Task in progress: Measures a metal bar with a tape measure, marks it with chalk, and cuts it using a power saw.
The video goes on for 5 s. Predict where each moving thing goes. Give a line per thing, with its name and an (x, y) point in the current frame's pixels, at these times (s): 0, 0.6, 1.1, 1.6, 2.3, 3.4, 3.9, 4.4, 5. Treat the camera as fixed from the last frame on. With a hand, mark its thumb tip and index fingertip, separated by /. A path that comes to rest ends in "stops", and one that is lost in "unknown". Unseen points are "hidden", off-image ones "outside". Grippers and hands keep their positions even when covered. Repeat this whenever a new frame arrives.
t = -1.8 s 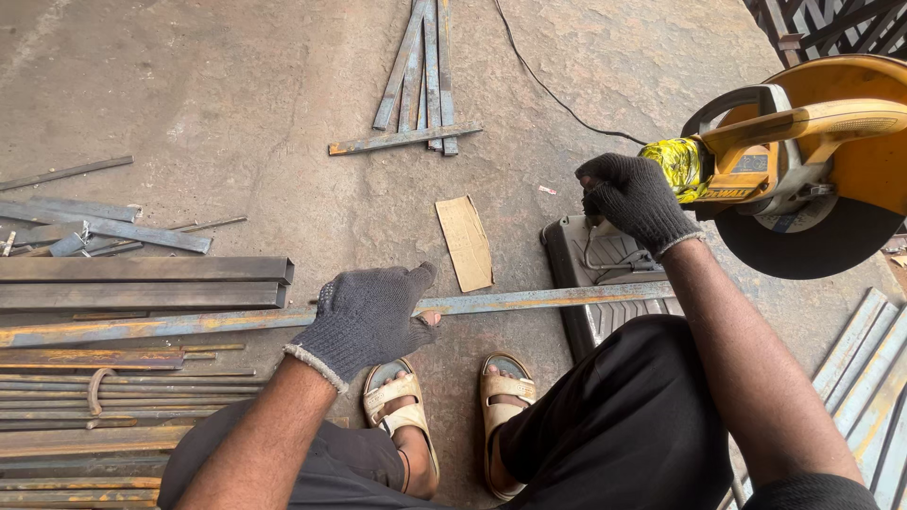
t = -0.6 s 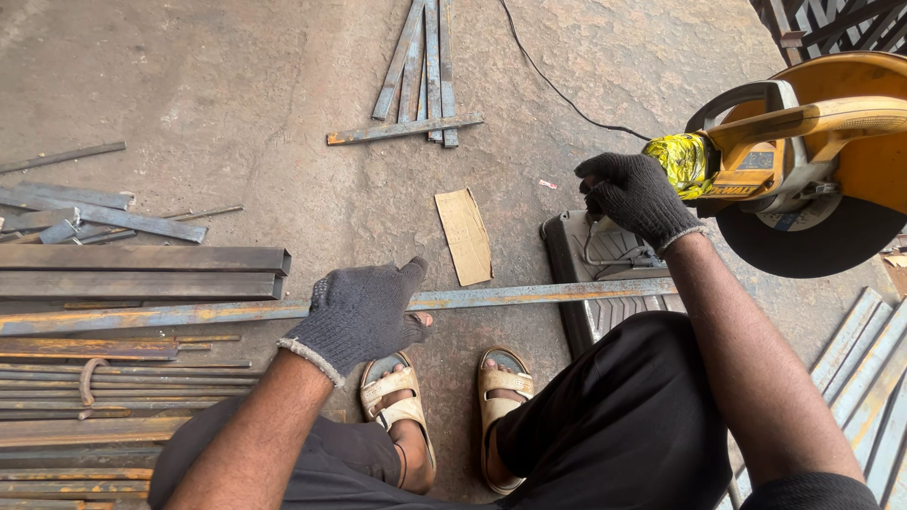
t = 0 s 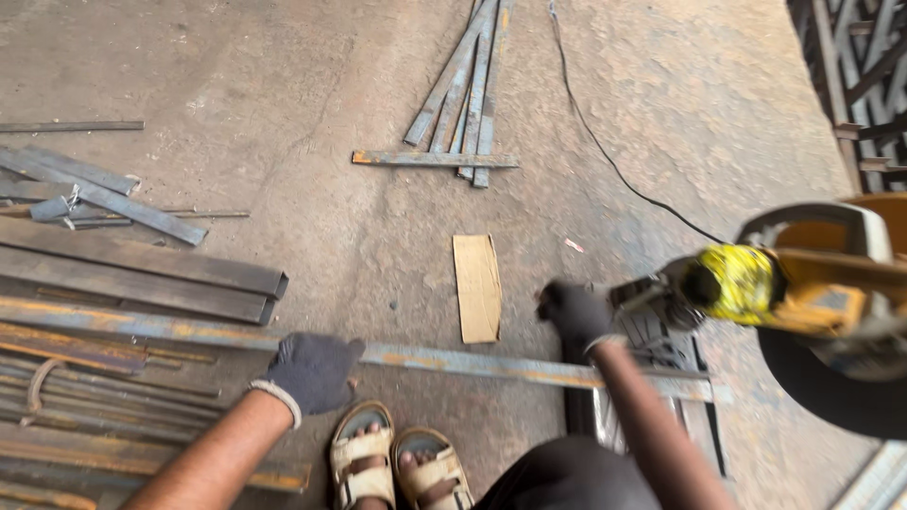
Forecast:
left hand: (353, 389)/(352, 353) (377, 321)/(345, 310) (378, 322)/(357, 321) (375, 327)/(354, 326) (362, 320)/(342, 319) (363, 313)/(344, 314) (363, 314)/(344, 314) (364, 318)/(344, 321) (363, 325)/(343, 328)
right hand: (541, 297)/(548, 306) (501, 332)/(506, 344) (499, 335)/(506, 347) (499, 332)/(507, 340) (490, 327)/(497, 325) (489, 333)/(496, 340) (488, 327)/(495, 338) (486, 333)/(492, 341) (486, 345)/(496, 354)

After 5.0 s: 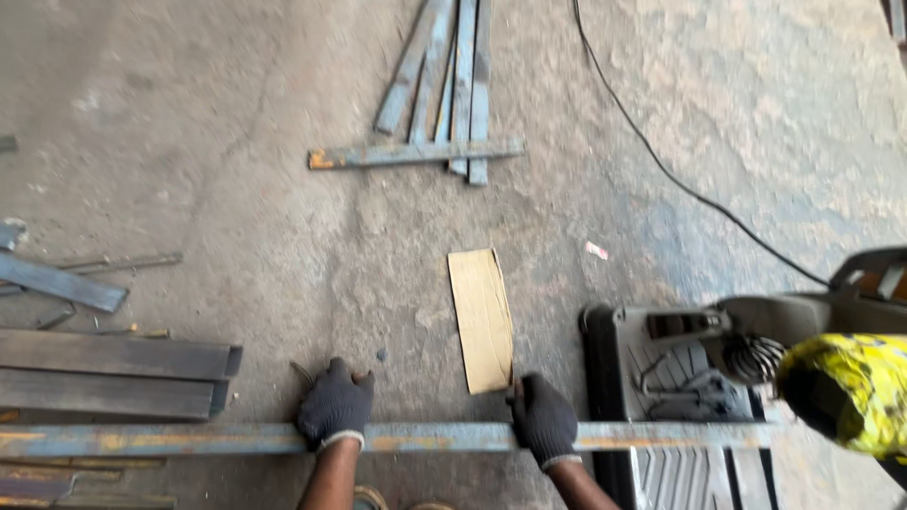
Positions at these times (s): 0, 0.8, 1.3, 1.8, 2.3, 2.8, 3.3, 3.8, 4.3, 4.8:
left hand: (369, 376)/(346, 380) (364, 370)/(344, 375) (366, 371)/(345, 375) (367, 372)/(348, 378) (370, 372)/(348, 376) (364, 370)/(341, 374) (365, 372)/(343, 375) (363, 373)/(341, 376) (366, 375)/(343, 378) (437, 395)/(437, 345)
right hand: (514, 386)/(524, 392) (515, 379)/(520, 391) (514, 379)/(520, 392) (513, 379)/(520, 392) (518, 378)/(522, 385) (518, 376)/(523, 384) (519, 377)/(524, 383) (519, 387)/(525, 372) (515, 377)/(523, 390) (518, 377)/(524, 388)

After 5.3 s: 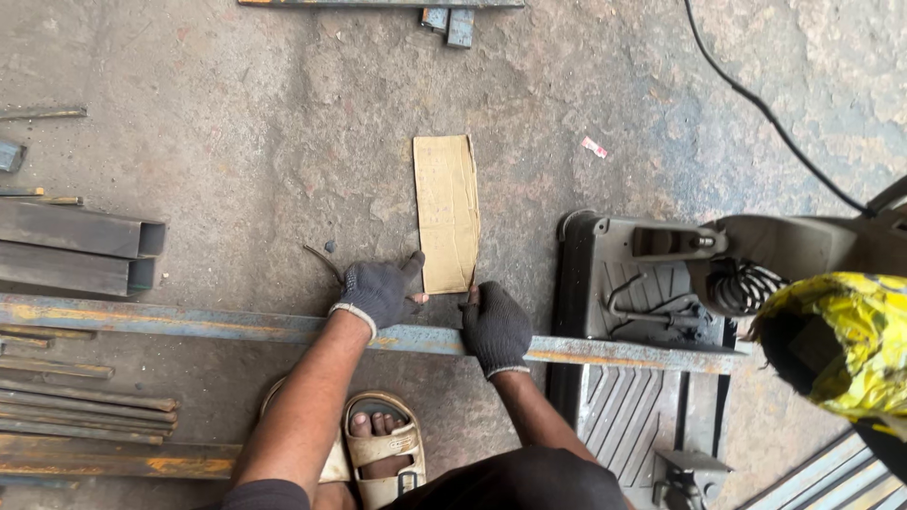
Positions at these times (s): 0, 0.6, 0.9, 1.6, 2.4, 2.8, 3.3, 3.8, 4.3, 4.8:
left hand: (421, 303)/(415, 255) (421, 297)/(412, 253) (419, 291)/(423, 256) (415, 271)/(416, 222) (397, 228)/(406, 183) (399, 216)/(406, 170) (404, 209)/(411, 164) (406, 205)/(410, 165) (416, 240)/(408, 165) (416, 249)/(409, 164)

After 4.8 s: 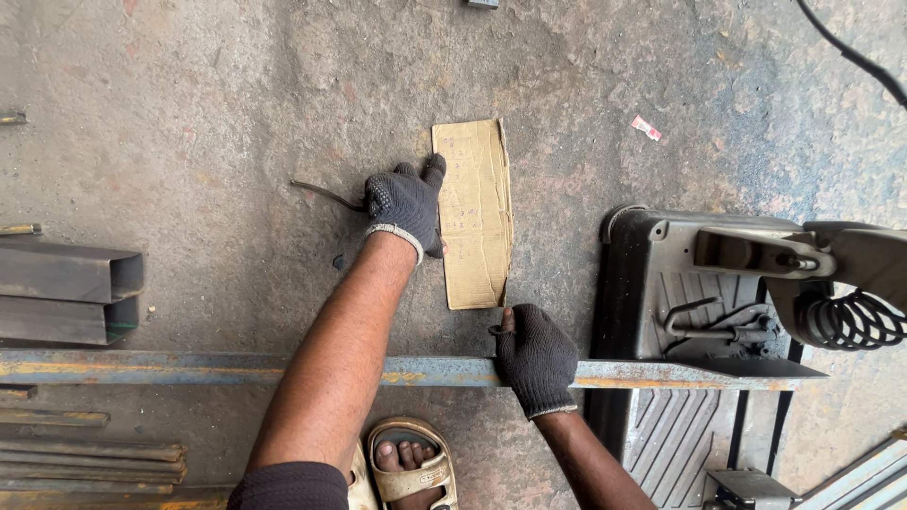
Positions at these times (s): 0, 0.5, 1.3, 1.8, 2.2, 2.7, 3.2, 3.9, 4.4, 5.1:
tape measure with white blade: hidden hidden hidden (410, 439) (450, 429) (435, 380) (520, 380) (570, 384) (562, 352) (520, 344)
left hand: (440, 257)/(431, 153) (442, 257)/(433, 154) (429, 292)/(379, 210) (447, 456)/(412, 360) (480, 486)/(455, 366) (377, 403)/(374, 338) (392, 381)/(369, 369) (388, 378)/(366, 355) (334, 350)/(325, 327) (295, 343)/(280, 335)
right hand: (504, 310)/(510, 322) (505, 310)/(511, 320) (512, 300)/(521, 287) (491, 382)/(479, 371) (452, 435)/(437, 422) (542, 371)/(539, 372) (634, 430)/(647, 408) (590, 379)/(602, 358) (600, 357)/(605, 338) (587, 354)/(591, 338)

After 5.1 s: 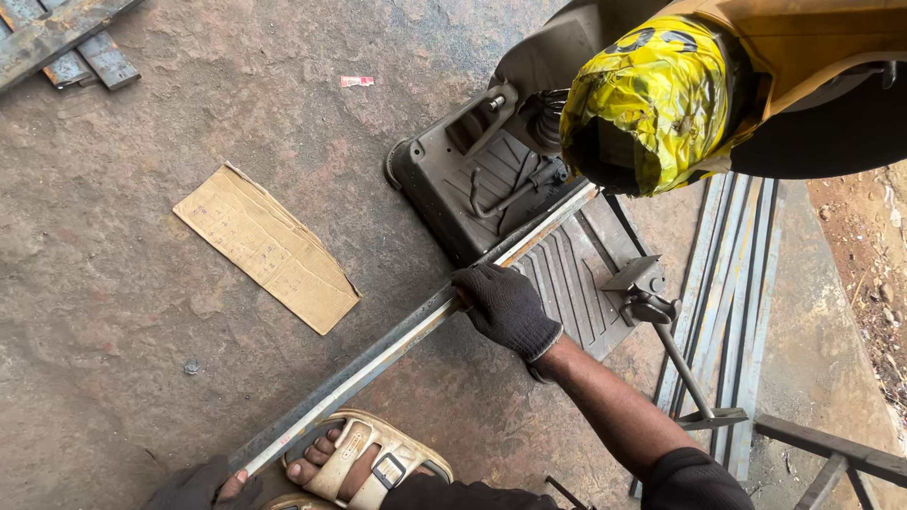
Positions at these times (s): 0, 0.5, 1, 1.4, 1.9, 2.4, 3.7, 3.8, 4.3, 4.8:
long rusty blue-grey metal bar: (298, 431) (298, 431) (298, 431) (298, 431) (298, 431) (298, 431) (298, 431) (298, 431) (298, 431) (267, 448)
tape measure with white blade: (425, 326) (420, 317) (431, 305) (428, 311) (428, 314) (435, 303) (439, 306) (437, 307) (434, 309) (428, 317)
left hand: (247, 478)/(229, 483) (246, 478)/(211, 466) (240, 453)/(205, 452) (242, 457)/(211, 449) (241, 455)/(205, 441) (237, 450)/(198, 435) (243, 455)/(210, 442) (243, 455)/(212, 441) (248, 453)/(217, 438) (252, 455)/(217, 439)
right hand: (461, 294)/(457, 280) (468, 296)/(460, 280) (458, 329)/(450, 315) (436, 333)/(431, 316) (437, 339)/(429, 321) (473, 364)/(467, 350) (430, 372)/(427, 362) (426, 372)/(423, 362) (408, 342)/(408, 333) (353, 361)/(356, 352)

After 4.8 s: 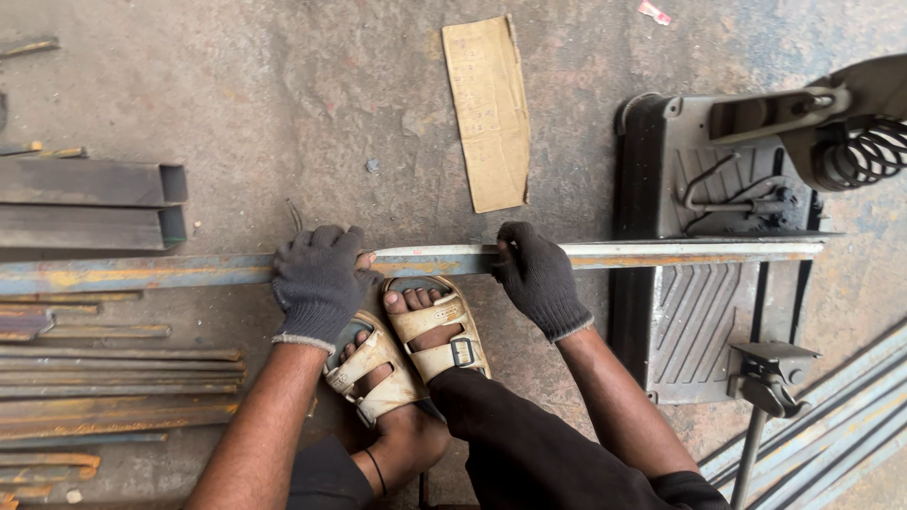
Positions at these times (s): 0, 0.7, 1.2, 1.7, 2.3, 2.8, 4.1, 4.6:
long rusty blue-grey metal bar: (397, 265) (392, 268) (451, 264) (533, 256) (490, 263) (482, 263) (460, 268) (452, 269)
tape measure with white blade: (584, 249) (580, 250) (640, 243) (716, 229) (679, 232) (670, 235) (644, 238) (637, 242)
left hand: (372, 265)/(355, 235) (368, 268)/(344, 253) (435, 269)/(403, 261) (530, 267)/(499, 211) (467, 266)/(442, 239) (466, 263)/(444, 245) (423, 259)/(404, 243) (425, 260)/(405, 250)
right hand: (500, 243)/(502, 239) (478, 237)/(485, 246) (549, 233)/(549, 242) (635, 222)/(634, 223) (554, 261)/(548, 256) (519, 277)/(517, 263) (516, 289)/(515, 269) (509, 272)/(511, 263)

